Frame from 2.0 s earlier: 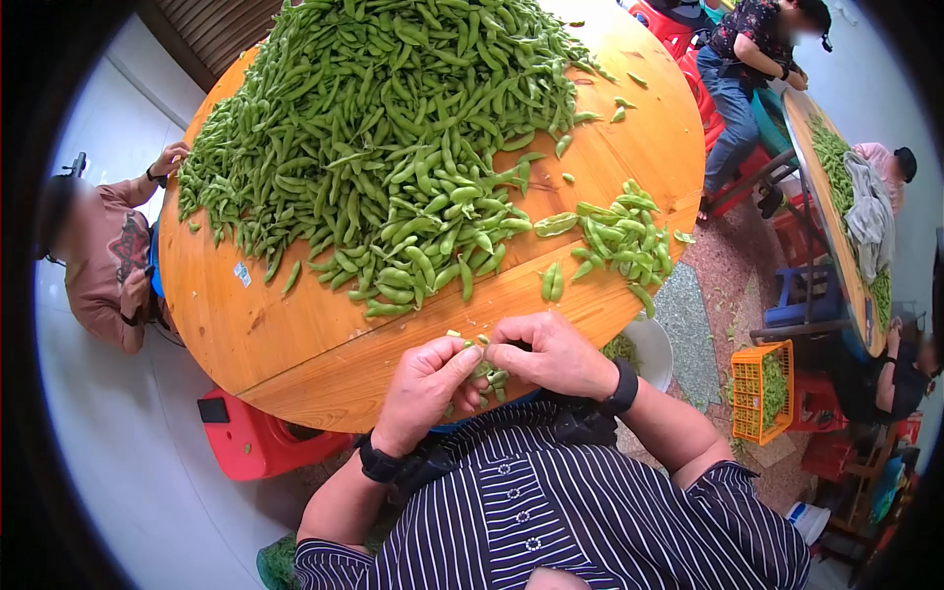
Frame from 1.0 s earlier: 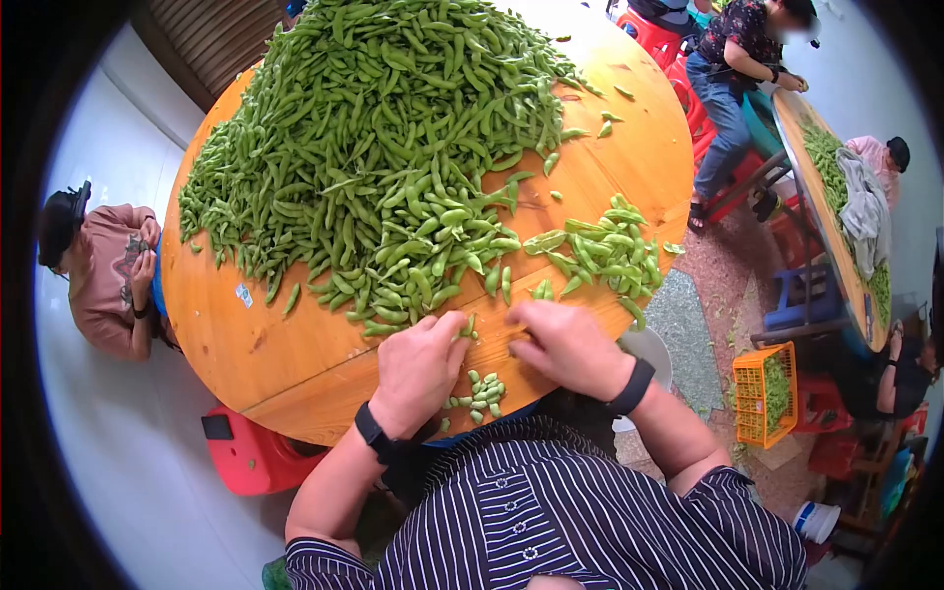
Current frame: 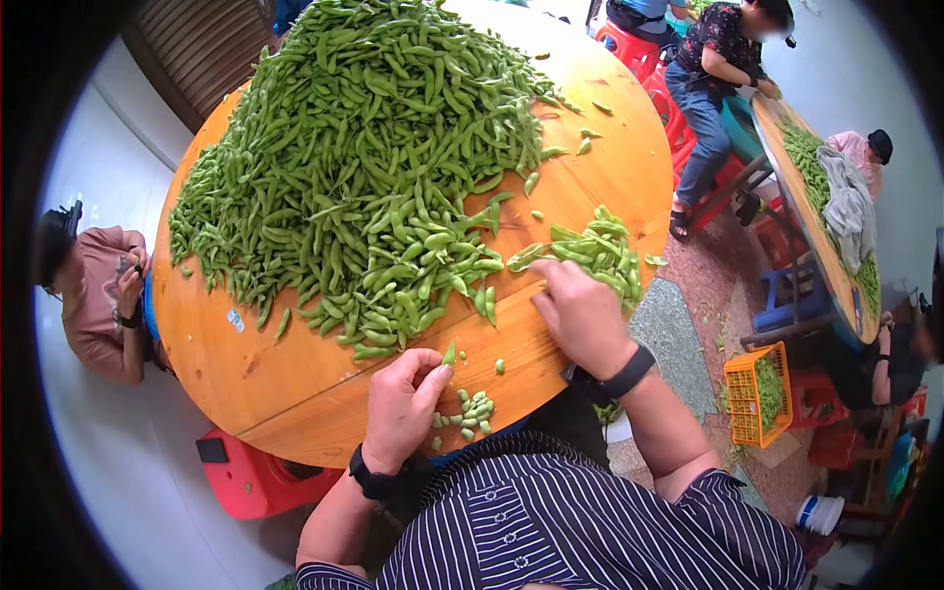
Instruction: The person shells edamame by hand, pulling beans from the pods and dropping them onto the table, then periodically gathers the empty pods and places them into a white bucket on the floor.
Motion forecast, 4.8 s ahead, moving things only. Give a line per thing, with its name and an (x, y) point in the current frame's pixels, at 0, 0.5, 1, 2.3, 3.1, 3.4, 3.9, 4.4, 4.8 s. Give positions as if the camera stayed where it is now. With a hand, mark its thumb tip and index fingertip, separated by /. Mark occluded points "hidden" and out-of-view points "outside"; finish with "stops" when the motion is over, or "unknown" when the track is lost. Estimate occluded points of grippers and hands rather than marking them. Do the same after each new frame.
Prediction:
green edamame pod: (448, 357) (440, 353) (461, 364) (470, 389) (469, 388) (470, 388) (467, 381) stops
left hand: (446, 369)/(439, 371) (440, 365)/(440, 358) (459, 379)/(456, 372) (458, 399)/(462, 396) (461, 388)/(469, 395) (456, 385)/(468, 396) (471, 398)/(465, 390) (462, 389)/(466, 390) (458, 379)/(465, 381)
right hand: (539, 296)/(541, 272) (481, 341)/(470, 312) (483, 367)/(472, 360) (478, 380)/(468, 381) (476, 382)/(467, 383) (480, 382)/(471, 386) (474, 381)/(467, 372) (478, 383)/(472, 376) (478, 383)/(475, 367)

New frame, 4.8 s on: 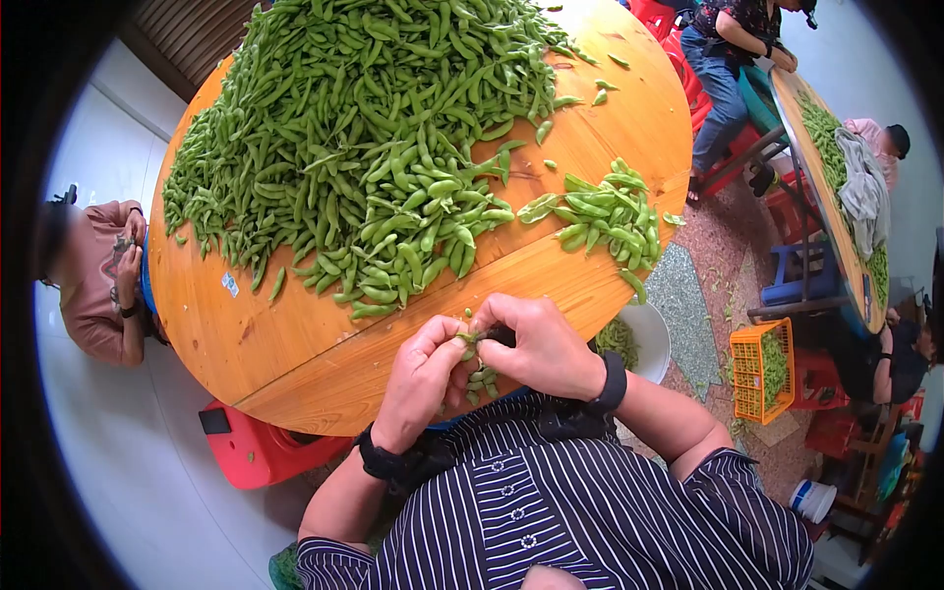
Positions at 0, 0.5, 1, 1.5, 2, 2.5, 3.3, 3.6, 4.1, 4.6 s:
green edamame pod: (469, 341) (463, 346) (587, 206) hidden hidden hidden hidden hidden hidden hidden
green edamame pod: hidden hidden hidden hidden (413, 284) (383, 290) (468, 314) (473, 319) (476, 336) (472, 344)
green edamame pod: hidden hidden hidden hidden (432, 311) (393, 334) hidden hidden (466, 383) hidden
left hand: (463, 339)/(471, 342) (460, 351)/(471, 347) (435, 330)/(426, 317) (406, 263)/(396, 259) (416, 290)/(420, 296) (369, 290)/(375, 284) (463, 332)/(458, 330) (471, 342)/(461, 339) (464, 348)/(464, 347) (453, 329)/(463, 349)
right hand: (485, 344)/(482, 326) (488, 346)/(486, 330) (600, 237)/(600, 213) (501, 319)/(490, 310) (473, 320)/(460, 297) (486, 296)/(481, 271) (487, 325)/(476, 321) (490, 321)/(480, 310) (487, 333)/(478, 328) (487, 344)/(484, 340)

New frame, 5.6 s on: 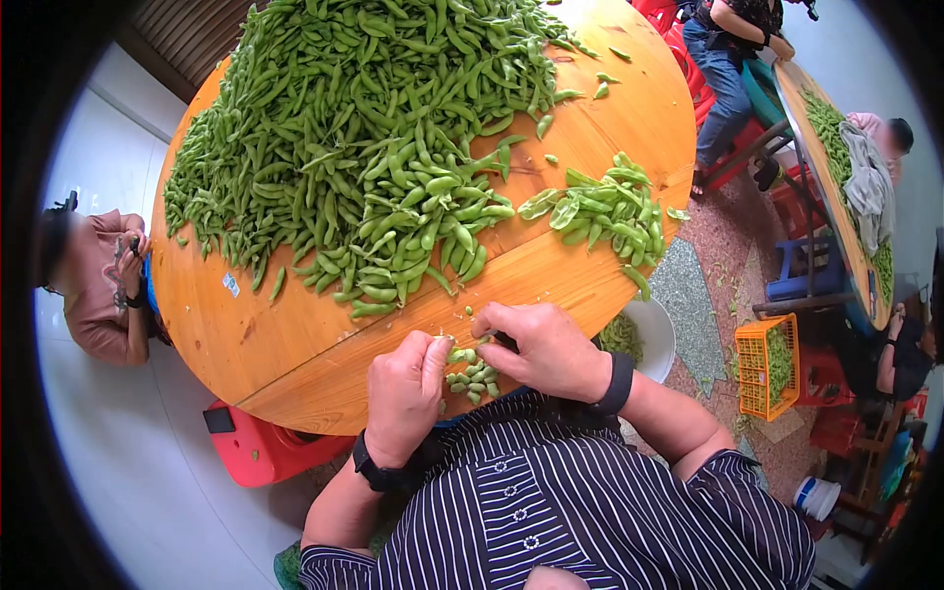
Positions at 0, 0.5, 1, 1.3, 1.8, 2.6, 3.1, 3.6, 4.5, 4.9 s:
green edamame pod: (463, 354) (468, 351) (469, 337) (477, 335) (468, 338) hidden hidden hidden (500, 283) (555, 240)
left hand: (447, 340)/(438, 360) (452, 342)/(451, 353) (460, 346)/(457, 337) (473, 360)/(457, 343) (471, 350)/(460, 348) (449, 352)/(457, 346) (439, 328)/(450, 358) (458, 330)/(462, 341) (465, 347)/(476, 336) (447, 341)/(457, 323)
right hand: (481, 349)/(483, 330) (482, 341)/(483, 326) (483, 343)/(483, 331) (480, 342)/(476, 339) (477, 330)/(474, 337) (472, 330)/(467, 323) (463, 351)/(471, 337) (471, 327)/(472, 323) (503, 283)/(505, 277) (579, 253)/(574, 229)

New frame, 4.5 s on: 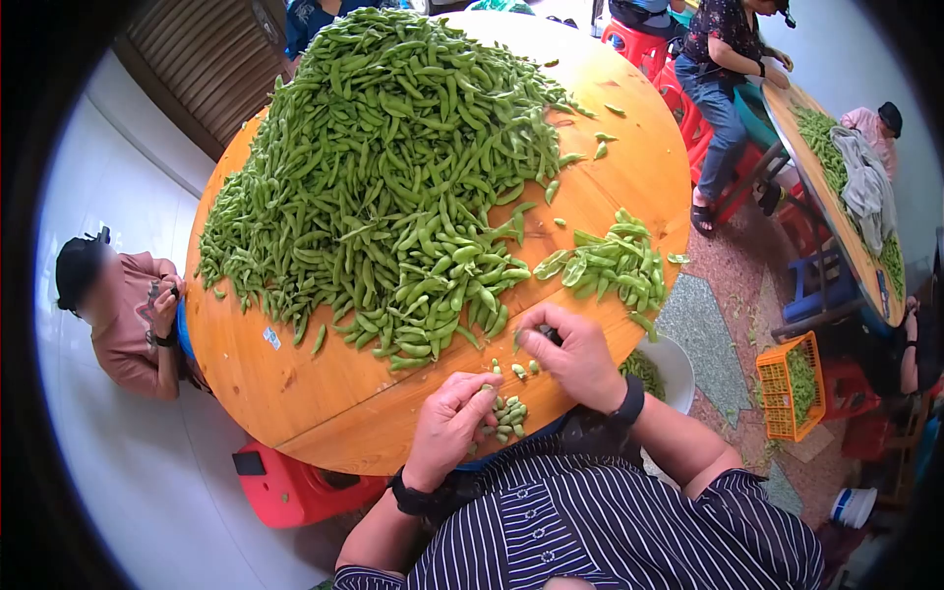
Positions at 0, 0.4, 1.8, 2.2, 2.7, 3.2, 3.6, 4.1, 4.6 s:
green edamame pod: (521, 336) (565, 296) (572, 297) (572, 297) (572, 297) (572, 297) (572, 297) (572, 297) hidden
green edamame pod: hidden hidden (499, 394) (500, 396) (501, 389) (501, 386) (547, 333) (543, 339) (562, 295)
left hand: (492, 392)/(501, 383) (476, 388)/(485, 373) (487, 394)/(488, 390) (490, 402)/(495, 398) (492, 388)/(495, 384) (490, 377)/(500, 376) (501, 373)/(500, 359) (502, 394)/(508, 382) (458, 355)/(460, 341)
right hand: (522, 337)/(524, 331) (585, 306)/(580, 286) (508, 395)/(508, 390) (512, 405)/(505, 397) (509, 392)/(509, 386) (511, 395)/(516, 386) (560, 334)/(564, 330) (561, 336)/(566, 331) (577, 322)/(575, 310)

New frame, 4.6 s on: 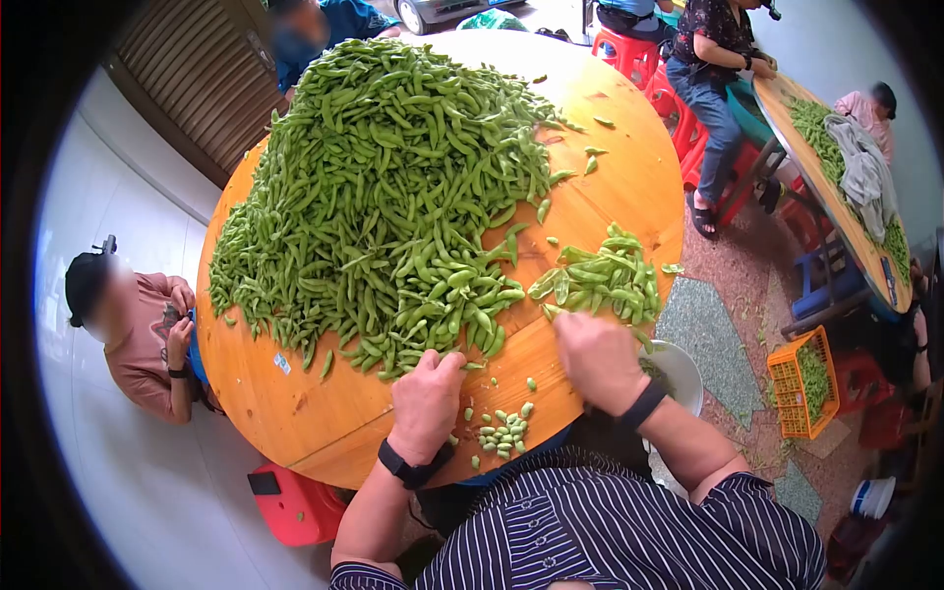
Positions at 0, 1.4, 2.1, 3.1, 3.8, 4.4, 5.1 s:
green edamame pod: (470, 366) (499, 386) (499, 395) (502, 392) (499, 414) (496, 405) (497, 402)
left hand: (457, 375)/(458, 362) (494, 403)/(489, 399) (487, 404)/(486, 402) (500, 408)/(497, 406) (500, 416)/(493, 424) (486, 402)/(495, 413) (490, 401)/(497, 408)
right hand: (571, 339)/(568, 327) (507, 391)/(505, 385) (510, 397)/(511, 396) (513, 391)/(512, 383) (504, 402)/(500, 399) (507, 401)/(499, 397) (499, 400)/(505, 405)

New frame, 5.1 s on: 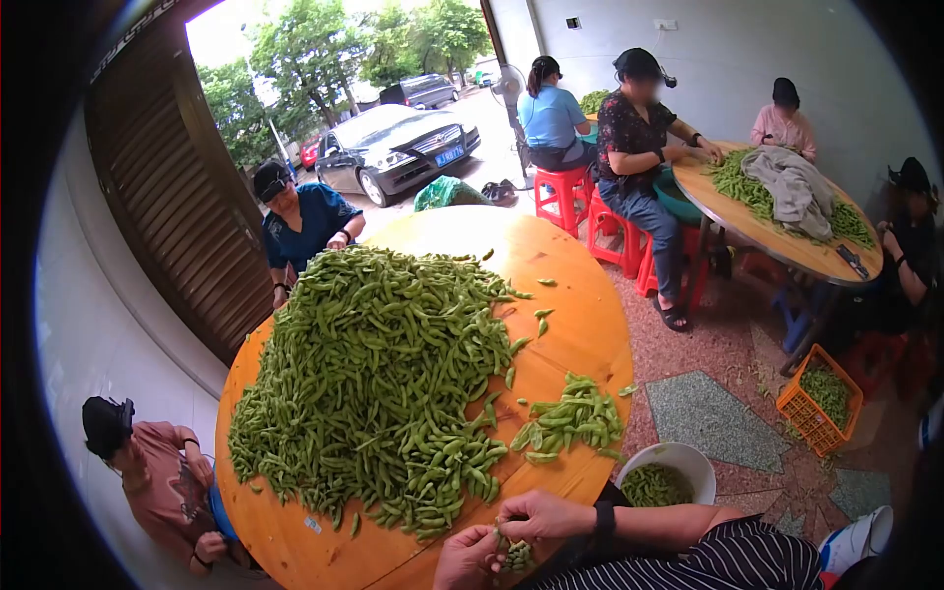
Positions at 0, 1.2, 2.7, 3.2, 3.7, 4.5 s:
green edamame pod: hidden hidden (481, 510) (496, 519) (499, 521) (503, 523)
left hand: (494, 531)/(501, 536) (502, 536)/(504, 528) (479, 520)/(475, 518) (492, 528)/(490, 523) stops
right hand: (501, 529)/(508, 533) (510, 526)/(510, 519) (521, 509)/(515, 504) (509, 518)/(502, 520) (507, 521)/(501, 513) (511, 522)/(506, 521)

